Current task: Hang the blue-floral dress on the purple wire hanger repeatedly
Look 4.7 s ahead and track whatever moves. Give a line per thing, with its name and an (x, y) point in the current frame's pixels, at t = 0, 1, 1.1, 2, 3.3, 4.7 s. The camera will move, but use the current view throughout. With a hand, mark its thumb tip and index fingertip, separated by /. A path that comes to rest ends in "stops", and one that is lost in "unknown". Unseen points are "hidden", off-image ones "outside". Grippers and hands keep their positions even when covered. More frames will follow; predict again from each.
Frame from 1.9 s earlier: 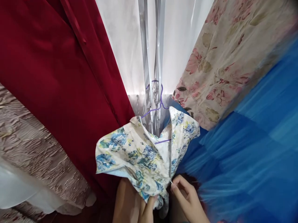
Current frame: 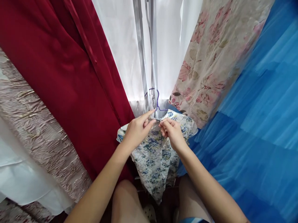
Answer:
blue-floral white dress: (157, 155) (169, 151) (170, 150) (161, 191) (151, 170) (148, 164)
left hand: (154, 123)/(155, 115) (157, 146)/(157, 147) (163, 148)/(164, 150) (178, 173)/(180, 173) (128, 168)/(123, 173) (124, 131)/(125, 131)
right hand: (162, 123)/(160, 127) (168, 153)/(167, 154) (172, 144)/(172, 135) unknown

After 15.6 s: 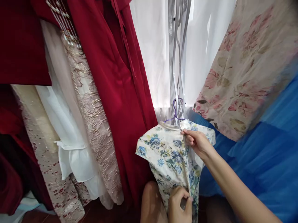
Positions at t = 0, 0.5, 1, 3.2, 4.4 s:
blue-floral white dress: (176, 161) (181, 163) (175, 152) (210, 191) (179, 152)
left hand: (188, 198)/(189, 203) (172, 152)/(173, 145) (153, 121)/(156, 123) (175, 180)/(179, 188) (149, 116)/(153, 114)
right hand: (184, 129)/(184, 134) (184, 139)/(188, 150) (184, 150)/(187, 158) (228, 151)/(235, 154) (192, 124)/(190, 129)

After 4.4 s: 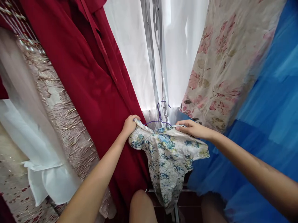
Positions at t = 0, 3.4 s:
right hand: (177, 129)/(176, 134) (190, 157)/(193, 149)

